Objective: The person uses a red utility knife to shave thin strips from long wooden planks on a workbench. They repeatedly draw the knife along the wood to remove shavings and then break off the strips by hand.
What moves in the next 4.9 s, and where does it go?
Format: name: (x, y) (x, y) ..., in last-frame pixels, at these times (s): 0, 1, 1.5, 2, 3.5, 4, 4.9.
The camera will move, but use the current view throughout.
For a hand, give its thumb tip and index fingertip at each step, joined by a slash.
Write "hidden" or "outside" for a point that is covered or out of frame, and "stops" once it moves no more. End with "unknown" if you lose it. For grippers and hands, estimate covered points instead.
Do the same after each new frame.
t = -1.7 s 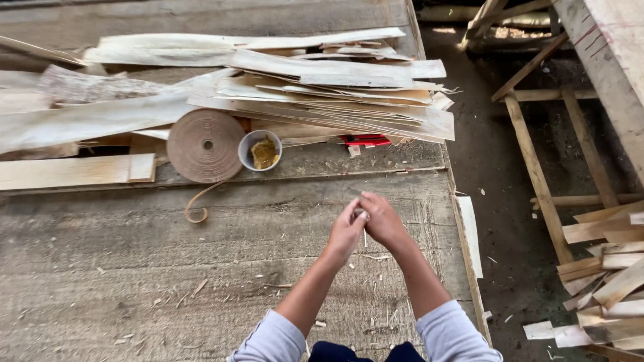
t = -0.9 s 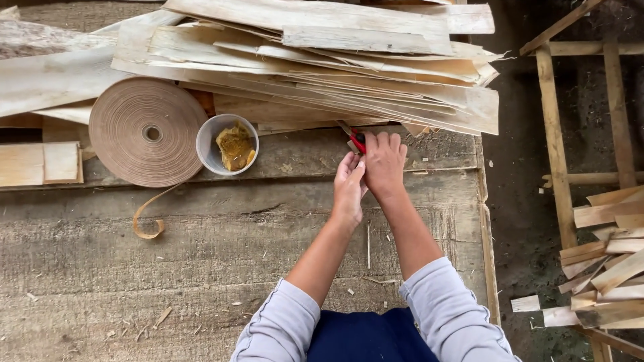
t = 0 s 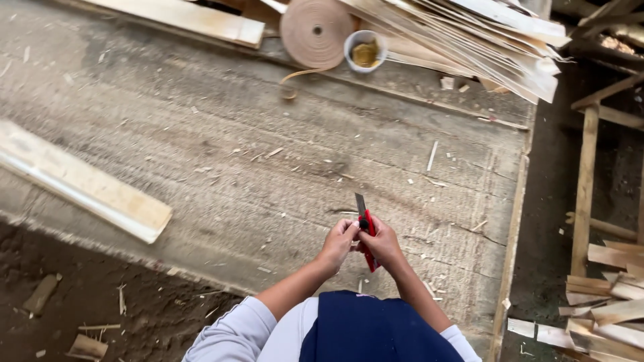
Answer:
red utility knife: (367, 231) (155, 209) (76, 183) (46, 167) (78, 142) (78, 150) (56, 139)
whitish veneer strip: hidden hidden hidden hidden (32, 132) (13, 115) outside
beige mottled veneer strip: (65, 169) (65, 169) (17, 130) (31, 130) outside stops
left hand: (357, 223)/(361, 227) (139, 221)/(137, 215) (82, 193)/(72, 195) (77, 175)/(86, 178) (112, 168)/(123, 169) (95, 163)/(105, 158) (47, 137)/(55, 137)
right hand: (359, 231)/(359, 220) (181, 218)/(181, 205) (113, 198)/(122, 179) (86, 188)/(103, 168) (111, 162)/(125, 135) (114, 166)/(121, 152) (98, 161)/(107, 153)

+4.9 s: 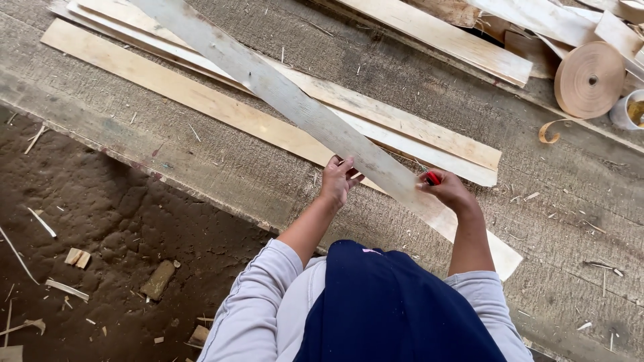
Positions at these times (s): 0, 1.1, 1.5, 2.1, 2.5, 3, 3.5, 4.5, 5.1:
red utility knife: (432, 178) (342, 195) (365, 229) (332, 229) (325, 234) (329, 233) (314, 228) (276, 209) (284, 213)
whitish veneer strip: (297, 109) (216, 162) (211, 161) (173, 158) (162, 157) (147, 153) (150, 153) stops
left hand: (350, 158)/(347, 157) (323, 216)/(311, 193) (317, 213)/(317, 197) (303, 211)/(297, 203) (287, 210)/(282, 202) (285, 212)/(285, 203) (278, 202)/(269, 193) (257, 201)/(254, 188) (257, 194)/(250, 185)
right hand: (417, 193)/(418, 184) (336, 201)/(335, 189) (360, 238)/(365, 232) (328, 238)/(337, 233) (324, 245)/(330, 239) (329, 244)/(337, 237) (313, 238)/(320, 232) (274, 219)/(282, 213) (283, 222)/(290, 217)

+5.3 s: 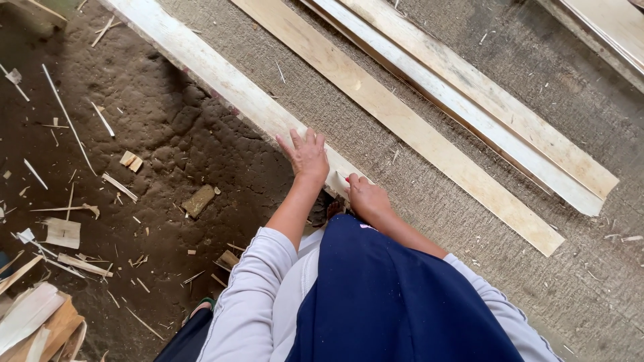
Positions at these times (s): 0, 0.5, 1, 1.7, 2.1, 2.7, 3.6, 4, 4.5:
red utility knife: (348, 180) (349, 179) (349, 178) (356, 186) (399, 165) (430, 163) (528, 243) (503, 263) (524, 276)
whitish veneer strip: (231, 85) (230, 85) (232, 84) (235, 88) (228, 82) (204, 71) stops
tan veneer strip: (358, 85) (358, 85) (358, 85) (358, 85) (358, 85) (357, 99) (518, 265) (526, 280) (534, 295)
left hand: (325, 152)/(319, 142) (325, 152)/(319, 144) (324, 151)/(316, 133) (332, 158)/(317, 133) (332, 159)/(318, 134) (364, 150)/(360, 140) (483, 263)/(479, 259) (441, 232)/(467, 216) (472, 238)/(469, 239)
right hand: (346, 190)/(353, 185) (348, 191)/(355, 186) (346, 188)/(354, 185) (353, 195)/(360, 191) (392, 173)/(395, 167) (417, 168)/(436, 150) (517, 244)/(527, 241) (496, 270)/(502, 268) (515, 281)/(523, 279)

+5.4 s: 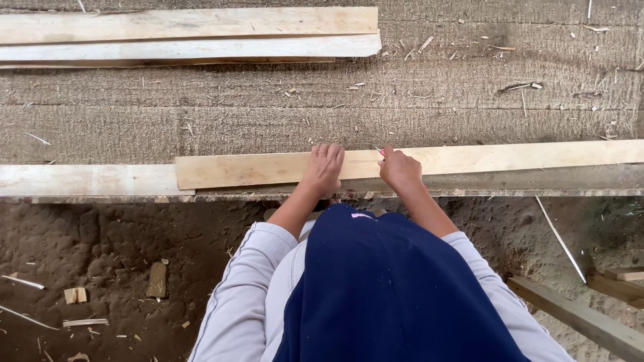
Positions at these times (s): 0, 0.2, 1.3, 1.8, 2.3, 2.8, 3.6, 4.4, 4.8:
red utility knife: (382, 154) (387, 158) (384, 177) (392, 180) (402, 177) (414, 153) (403, 165) (404, 171) (403, 172)
tan veneer strip: (418, 161) (424, 168) (426, 177) (429, 178) (418, 170) (426, 169) (420, 177) (427, 178) (431, 177)
left hand: (333, 179)/(341, 152) (338, 186)/(344, 159) (337, 178)/(346, 167) (344, 181)/(347, 168) (346, 163)/(355, 160) (345, 182)/(351, 152) (345, 169)/(355, 166) (354, 176)/(362, 166) (356, 181)/(360, 165)
right hand: (380, 164)/(387, 159) (386, 168)/(392, 164) (382, 185)/(385, 178) (390, 188)/(393, 184) (401, 186)/(401, 179) (408, 165)/(412, 155) (398, 174)/(400, 165) (398, 180)/(406, 168) (397, 183)/(407, 171)

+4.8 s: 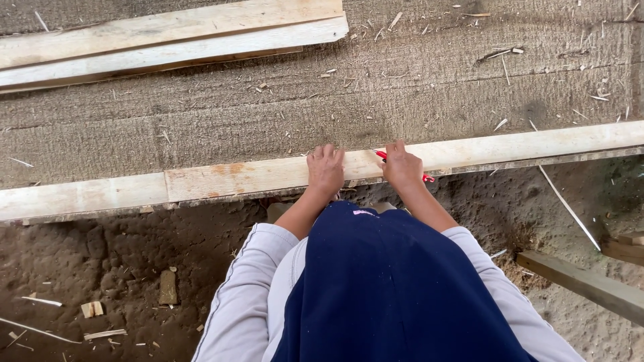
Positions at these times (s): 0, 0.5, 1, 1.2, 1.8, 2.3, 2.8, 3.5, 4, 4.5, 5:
red utility knife: (384, 156) (373, 166) (376, 172) (383, 163) (293, 155) (211, 163) (212, 167) (228, 166) (225, 161) (229, 144) (227, 153)
tan veneer strip: (413, 158) (415, 159) (410, 158) (414, 158) (378, 164) (331, 170) (315, 167) (335, 165) (324, 167) (318, 160) (317, 164)
left hand: (340, 170)/(342, 153) (329, 170)/(335, 158) (338, 178)/(338, 155) (333, 174)/(338, 156) (218, 181)/(219, 171) (177, 188)/(176, 171) (170, 186)/(169, 174) (175, 182)/(178, 170) (178, 186)/(173, 166) (172, 181)/(176, 169) (176, 177)/(178, 164)
right hand: (380, 167)/(389, 154) (365, 172)/(371, 166) (368, 177)/(373, 174) (374, 174)/(381, 167) (290, 170)/(295, 157) (210, 176)/(216, 164) (209, 178)/(214, 164) (225, 176)/(229, 159) (227, 176)/(229, 163) (228, 158)/(232, 149) (227, 168)/(231, 159)

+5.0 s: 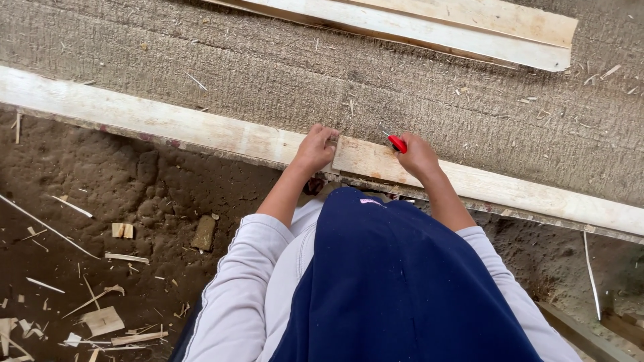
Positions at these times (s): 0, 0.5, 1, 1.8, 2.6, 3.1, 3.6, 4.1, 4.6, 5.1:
red utility knife: (399, 144) (396, 146) (419, 126) (391, 115) (464, 166) (460, 157) (498, 172) (518, 170) (546, 178) (586, 184)
tan veneer strip: (518, 193) (520, 196) (499, 162) (440, 130) (414, 129) (372, 102) (364, 99) (374, 98) (379, 95) (414, 98)
left hand: (334, 149)/(339, 137) (334, 147)/(339, 138) (290, 93)/(281, 72) (346, 117)/(350, 75) (426, 147)/(445, 123) (408, 113)/(413, 86) (441, 147)/(452, 117) (422, 133)/(426, 97) (486, 154)/(495, 127) (555, 170)/(561, 139)
right hand: (394, 158)/(397, 151) (391, 159)/(397, 151) (411, 135)/(417, 123) (380, 123)/(393, 91) (456, 172)/(461, 165) (452, 164)/(457, 152) (485, 174)/(494, 164) (506, 172)/(511, 166) (543, 169)/(544, 170) (584, 175)/(587, 179)

